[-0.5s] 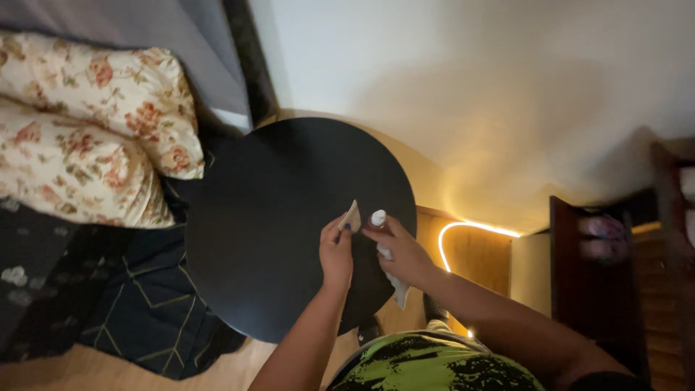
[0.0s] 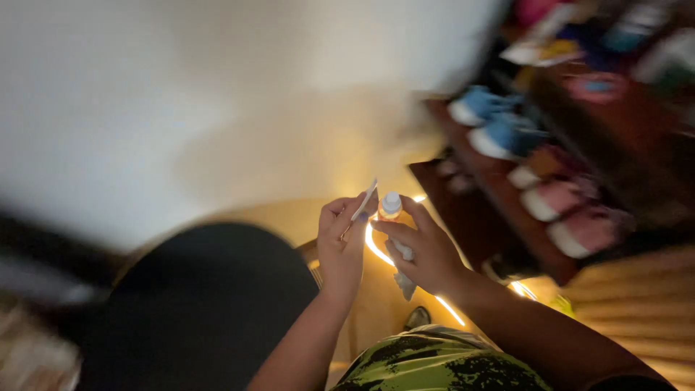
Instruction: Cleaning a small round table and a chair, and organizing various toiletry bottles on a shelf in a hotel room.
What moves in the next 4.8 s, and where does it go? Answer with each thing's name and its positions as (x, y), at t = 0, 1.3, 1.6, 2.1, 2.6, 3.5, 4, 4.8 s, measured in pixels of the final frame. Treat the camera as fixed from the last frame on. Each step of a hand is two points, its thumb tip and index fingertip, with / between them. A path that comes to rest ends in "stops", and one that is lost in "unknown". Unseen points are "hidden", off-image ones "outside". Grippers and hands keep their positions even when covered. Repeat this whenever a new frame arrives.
small white squeeze tube: (364, 203) (645, 41) (638, 52) (647, 44) (649, 47) (631, 51) (643, 47) (647, 43)
pink spray bottle with white cap: (389, 212) (650, 105) (640, 102) (643, 83) (648, 69) (649, 67) (646, 71) (636, 74)
crumpled white wipe: (403, 272) (572, 167) (563, 163) (576, 148) (573, 153) (572, 145) stops
left hand: (367, 218)/(365, 196) (621, 55)/(622, 51) (618, 67)/(613, 64) (630, 63)/(619, 54) (618, 71)/(612, 56) (599, 93)/(599, 89) (604, 76)/(619, 66) (594, 76)/(620, 65)
right hand: (390, 247)/(373, 226) (582, 147)/(605, 116) (578, 142)/(599, 113) (592, 117)/(607, 99) (600, 112)/(610, 86) (597, 108)/(610, 81) (596, 111)/(609, 89) (598, 115)/(607, 92)

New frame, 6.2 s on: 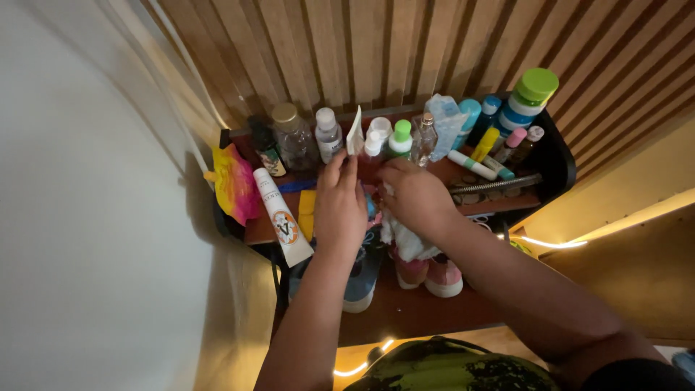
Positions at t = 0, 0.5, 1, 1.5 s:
crumpled white wipe: (405, 236) (403, 234) (415, 245) (459, 256)
left hand: (357, 181)/(355, 155) (358, 182)/(355, 155) (360, 190)/(351, 165) (444, 235)/(438, 214)
right hand: (384, 194)/(380, 177) (386, 195)/(377, 174) (395, 196)/(385, 177) (453, 216)/(444, 187)

